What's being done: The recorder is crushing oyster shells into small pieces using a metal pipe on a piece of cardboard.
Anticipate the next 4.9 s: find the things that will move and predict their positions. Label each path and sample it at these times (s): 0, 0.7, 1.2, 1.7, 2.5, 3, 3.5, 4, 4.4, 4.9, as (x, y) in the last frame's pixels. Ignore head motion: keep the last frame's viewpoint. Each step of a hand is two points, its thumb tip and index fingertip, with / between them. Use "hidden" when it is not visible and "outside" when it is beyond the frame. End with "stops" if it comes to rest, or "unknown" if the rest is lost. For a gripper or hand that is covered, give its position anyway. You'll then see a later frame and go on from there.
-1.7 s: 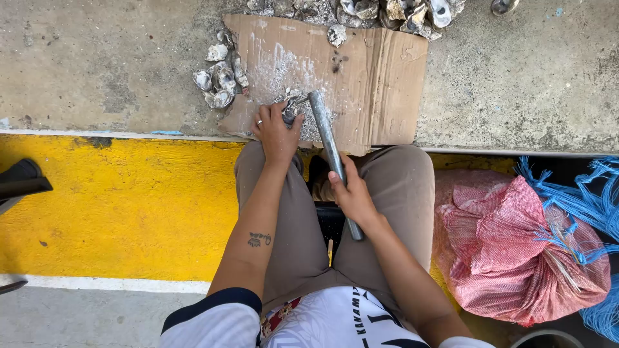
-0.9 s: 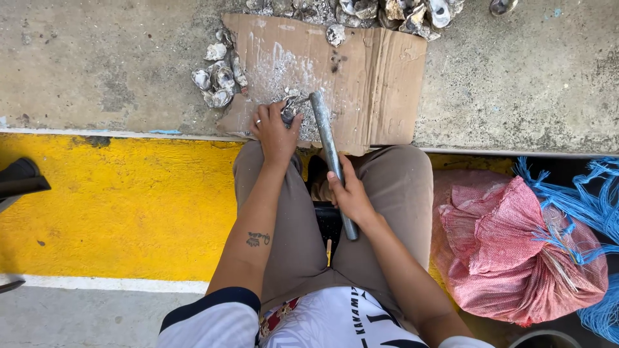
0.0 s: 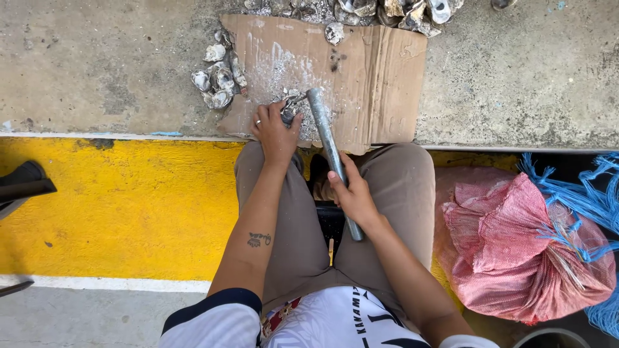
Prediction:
metal pipe with nail: (335, 164) (336, 166) (358, 159) (370, 166) (365, 152) (362, 147) (363, 152) (370, 158) (365, 158) (341, 168)
small gray-white oyster shell: (291, 108) (292, 110) (289, 106) (217, 82) hidden hidden hidden hidden hidden hidden
gray-brown oyster shell: hidden hidden hidden hidden hidden hidden (340, 27) (303, 76) (294, 95) (294, 109)
left hand: (302, 118)/(283, 104) (302, 119)/(284, 105) (296, 113)/(282, 103) (195, 77)/(211, 72) (329, 18)/(322, 2) (359, 5)/outside (323, 21)/(328, 29) (297, 67)/(288, 74) (305, 96)/(297, 87) (302, 118)/(289, 99)
right hand: (330, 174)/(337, 152) (330, 176)/(341, 152) (350, 168)/(363, 148) (363, 167)/(372, 153) (357, 153)/(369, 140) (352, 147)/(360, 137) (352, 151)/(359, 143) (357, 159)/(367, 146) (352, 160)/(362, 145) (331, 182)/(347, 154)

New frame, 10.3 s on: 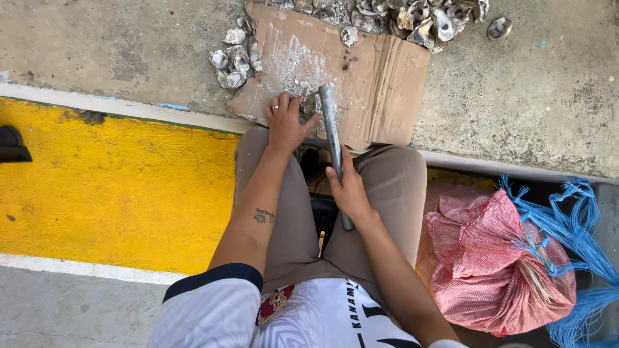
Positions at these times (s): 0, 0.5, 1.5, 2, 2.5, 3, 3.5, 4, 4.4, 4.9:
metal pipe with nail: (336, 158) (338, 156) (342, 151) (336, 158) (339, 155) (343, 150) (340, 153) (356, 154) (356, 155) (362, 157)
gray-brown oyster shell: (309, 105) (308, 105) (307, 105) (307, 106) (308, 107) (307, 106) (308, 107) (291, 85) (306, 97) hidden
left hand: (320, 117)/(301, 98) (317, 118)/(299, 98) (317, 119)/(299, 99) (317, 119)/(299, 99) (318, 120)/(300, 99) (318, 119)/(301, 100) (318, 119)/(301, 99) (290, 93)/(288, 90) (286, 96)/(307, 99) outside
right hand: (329, 168)/(344, 144) (332, 165)/(347, 142) (333, 164)/(352, 142) (329, 169)/(344, 146) (332, 167)/(349, 144) (335, 165)/(354, 144) (332, 165)/(350, 141) (351, 155)/(356, 143) (351, 155)/(353, 146) (355, 156)/(357, 149)

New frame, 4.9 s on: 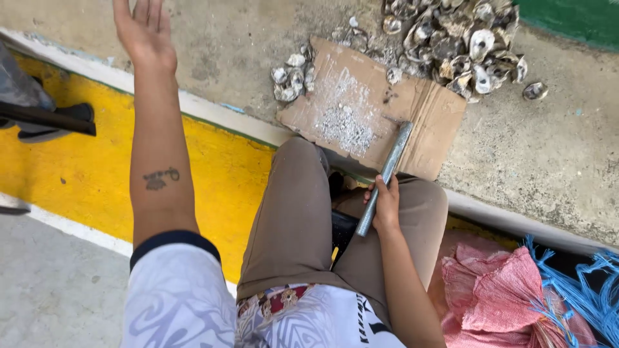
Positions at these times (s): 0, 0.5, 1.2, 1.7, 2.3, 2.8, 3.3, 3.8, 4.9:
metal pipe with nail: (384, 179) (383, 176) (385, 160) (389, 161) (386, 171) (383, 174) (382, 170) (378, 166) (373, 172)
round dark oyster shell with white inside: (447, 48) (447, 48) hidden hidden (414, 59) (365, 92) (358, 108) (360, 114) (355, 114)
left hand: (115, 0)/outside (288, 76)/(287, 72) (418, 61)/(422, 42) (445, 26)/(442, 25) (384, 53)/(390, 53) (354, 94)/(351, 93) (344, 130)/(346, 98) (347, 131)/(349, 107) (350, 133)/(342, 112)
right hand: (379, 176)/(381, 171) (374, 174)/(380, 168) (377, 159)/(383, 155) (383, 160)/(387, 155) (376, 170)/(386, 164) (375, 172)/(382, 166) (370, 179)/(388, 162) (366, 181)/(388, 160) (364, 185)/(383, 164)

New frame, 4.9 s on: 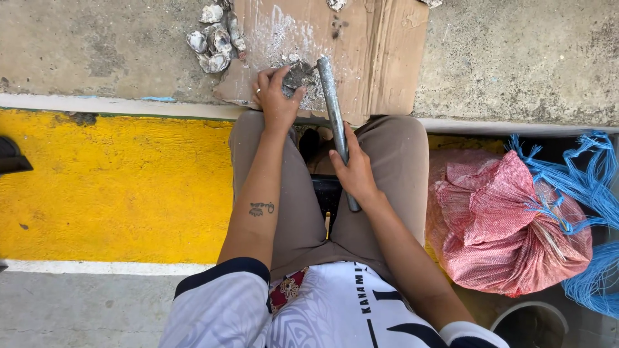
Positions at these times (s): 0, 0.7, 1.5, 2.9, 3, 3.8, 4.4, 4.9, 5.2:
left hand: (304, 92)/(287, 69) (296, 86)/(278, 61) stops

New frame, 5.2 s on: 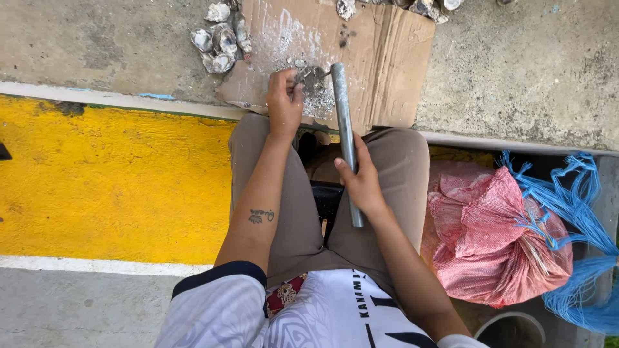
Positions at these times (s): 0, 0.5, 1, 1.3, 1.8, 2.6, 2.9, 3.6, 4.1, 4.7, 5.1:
metal pipe with nail: (347, 145) (351, 140) (351, 138) (346, 143) (351, 135) (347, 138) (345, 142) (348, 138) (343, 141) (384, 147) (388, 151)
round dark oyster shell with white inside: (310, 78) (312, 77) (308, 75) (310, 77) (310, 75) (307, 73) (305, 75) (305, 75) (304, 72) (309, 59) (271, 62)
left hand: (299, 85)/(295, 71) (301, 86)/(301, 73) (298, 84)/(294, 71) (298, 83)/(294, 70) (300, 85)/(294, 71) (297, 82)/(290, 70) (296, 83)/(289, 70) (295, 82)/(286, 69) (295, 81)/(285, 69) (303, 73)/(301, 64) (254, 66)/(258, 58)
right hand: (336, 160)/(352, 132) (342, 157)/(362, 132) (343, 157)/(363, 130) (338, 158)/(357, 132) (342, 155)/(362, 127) (341, 154)/(358, 126) (338, 156)/(355, 130) (341, 155)/(359, 128) (337, 155)/(354, 127) (376, 153)/(388, 135) (380, 156)/(390, 138)

